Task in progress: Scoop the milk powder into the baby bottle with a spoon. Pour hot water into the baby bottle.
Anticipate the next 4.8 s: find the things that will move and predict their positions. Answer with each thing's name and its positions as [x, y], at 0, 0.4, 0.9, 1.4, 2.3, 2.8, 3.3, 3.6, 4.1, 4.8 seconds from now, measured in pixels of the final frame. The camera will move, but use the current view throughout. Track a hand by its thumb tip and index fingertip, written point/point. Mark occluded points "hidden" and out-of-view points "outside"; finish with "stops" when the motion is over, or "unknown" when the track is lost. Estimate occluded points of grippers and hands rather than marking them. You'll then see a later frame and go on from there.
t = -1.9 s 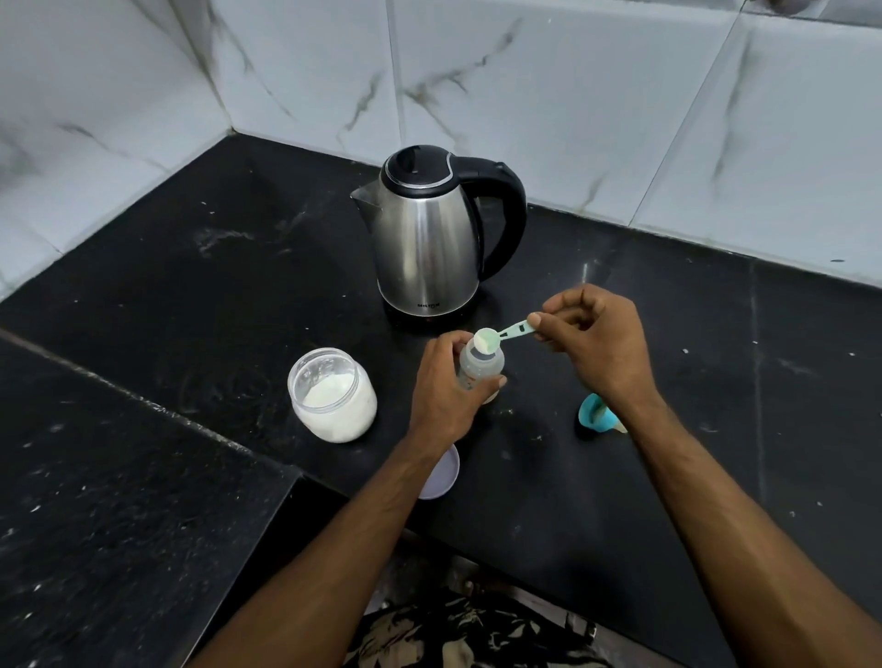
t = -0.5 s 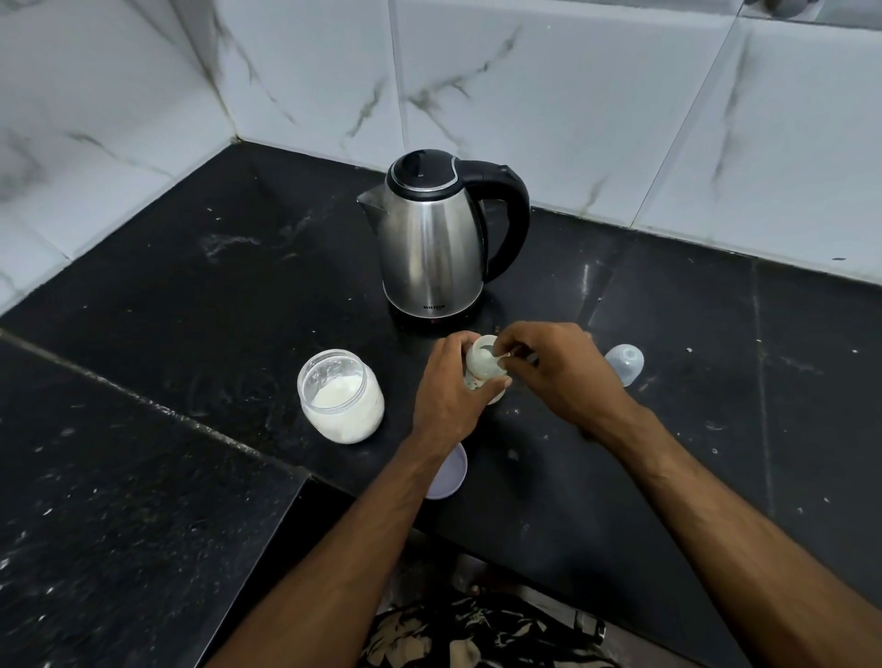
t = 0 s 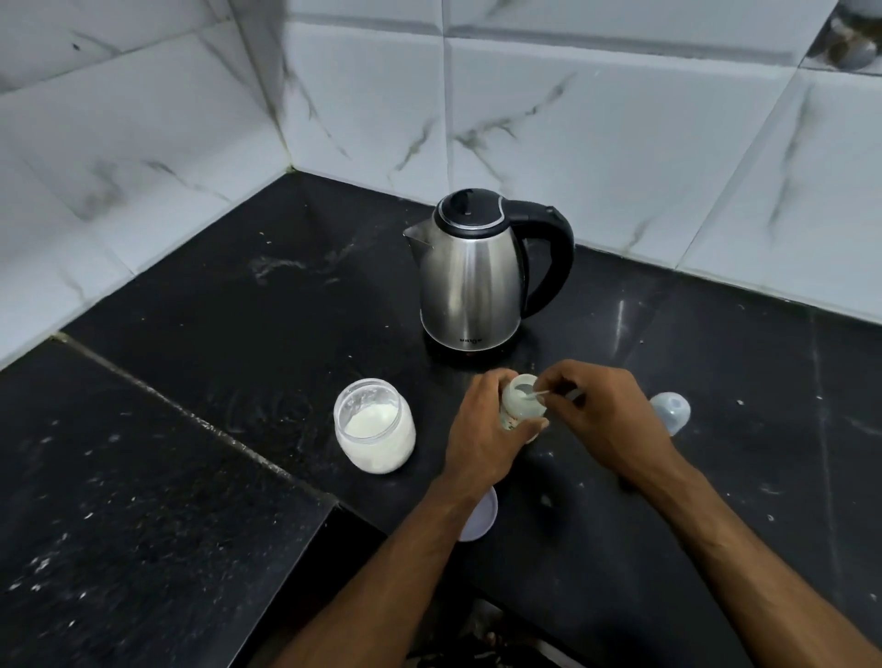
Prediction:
light green measuring spoon: [533, 393] [532, 389] [539, 381] [552, 372] [369, 408] [367, 418] [363, 434] stops
left hand: [550, 420]/[521, 380] [547, 421]/[520, 380] [546, 423]/[519, 382] [556, 428]/[508, 372] [489, 463]/[454, 434] unknown
right hand: [544, 394]/[539, 385] [540, 394]/[534, 385] [553, 379]/[550, 369] [592, 360]/[595, 352] [385, 382]/[382, 378] [371, 396]/[370, 400] [387, 368]/[386, 374] [453, 314]/[453, 322] [565, 200]/[564, 209] [532, 193]/[553, 254]

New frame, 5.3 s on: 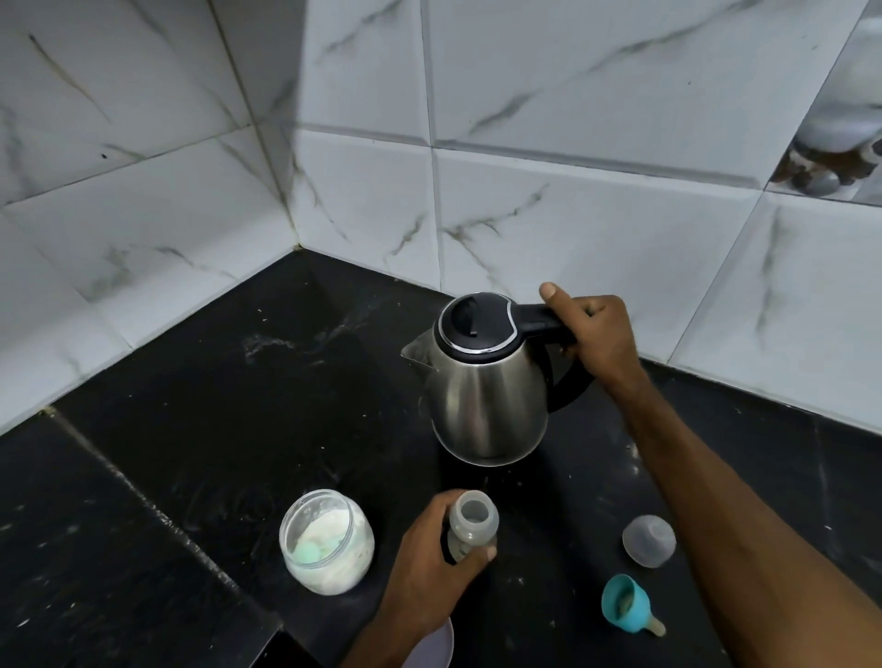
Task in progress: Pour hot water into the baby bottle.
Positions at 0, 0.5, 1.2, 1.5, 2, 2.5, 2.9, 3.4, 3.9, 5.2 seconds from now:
steel electric kettle: [487, 384] [540, 412] [563, 457] [569, 459] [570, 460] [565, 463] stops
left hand: [490, 549]/[477, 503] [484, 543]/[463, 491] stops
right hand: [542, 287]/[584, 340] [561, 303]/[630, 338] [568, 350]/[621, 381] [565, 355]/[613, 389] [557, 358]/[607, 382] [534, 366]/[592, 382] [526, 366]/[588, 374] [515, 371]/[582, 374] [510, 377]/[575, 376] [506, 372]/[567, 371]

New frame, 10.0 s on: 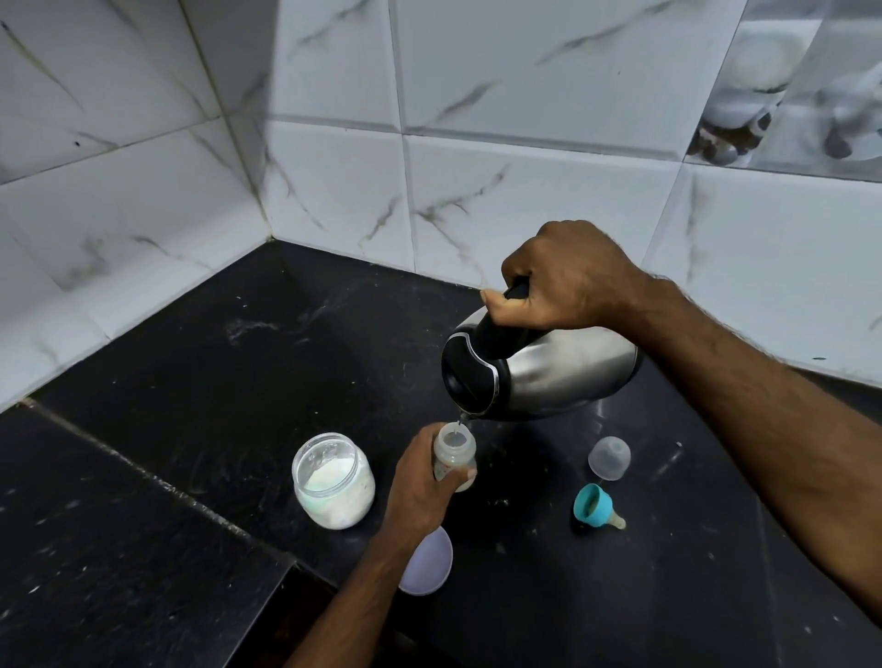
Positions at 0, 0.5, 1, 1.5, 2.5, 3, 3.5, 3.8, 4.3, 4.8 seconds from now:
steel electric kettle: [539, 364] [540, 362] [537, 365] [536, 365] [537, 366] [536, 369] [522, 354] [482, 352] [431, 350] [416, 361]
right hand: [489, 290]/[536, 293] [490, 289]/[535, 291] [486, 291]/[535, 296] [486, 291]/[534, 296] [484, 293]/[532, 297] [489, 297]/[534, 300] [537, 237]/[588, 262] [522, 247]/[560, 289] [487, 263]/[512, 307] [472, 284]/[492, 332]

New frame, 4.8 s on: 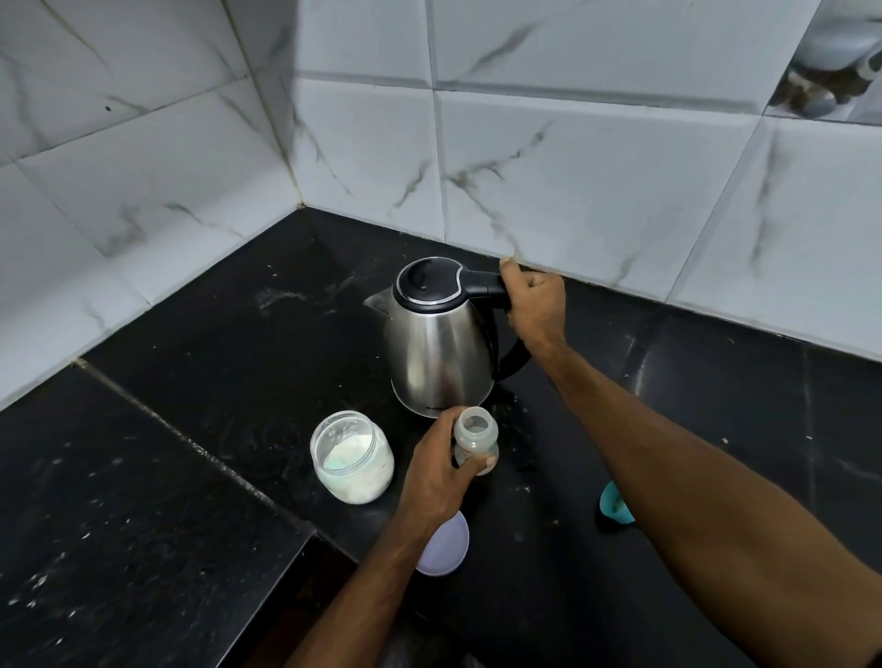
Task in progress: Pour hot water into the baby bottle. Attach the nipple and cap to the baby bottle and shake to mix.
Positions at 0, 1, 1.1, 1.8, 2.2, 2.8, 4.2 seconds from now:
bottle nipple with teal ring: [615, 504] [615, 504] [615, 504] [544, 455] [479, 413] [461, 424] [465, 423]
right hand: [501, 260]/[521, 312] [574, 474]/[582, 442] [583, 497]/[592, 455] [523, 470]/[544, 416] [477, 429]/[468, 388] [472, 445]/[452, 411] [468, 439]/[477, 404]

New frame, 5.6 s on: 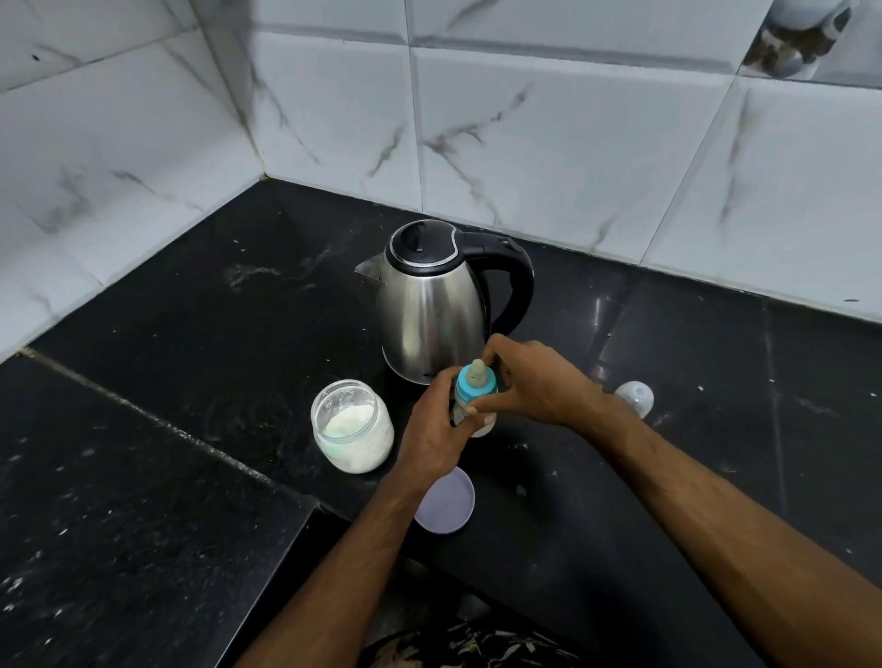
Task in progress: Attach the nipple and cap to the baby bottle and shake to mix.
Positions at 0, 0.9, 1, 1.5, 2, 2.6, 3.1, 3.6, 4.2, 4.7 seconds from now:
clear dome bottle cap: [634, 399] [634, 399] [634, 399] [634, 399] [634, 399] [634, 399] [634, 399] [634, 399] [632, 400] [528, 350]
right hand: [469, 407]/[480, 363] [470, 409]/[470, 348] [475, 403]/[462, 362] [467, 398]/[475, 363] [459, 410]/[473, 357] [466, 401]/[469, 364] [462, 401]/[469, 363] [458, 399]/[475, 358] [618, 405]/[623, 373] [509, 363]/[531, 325]

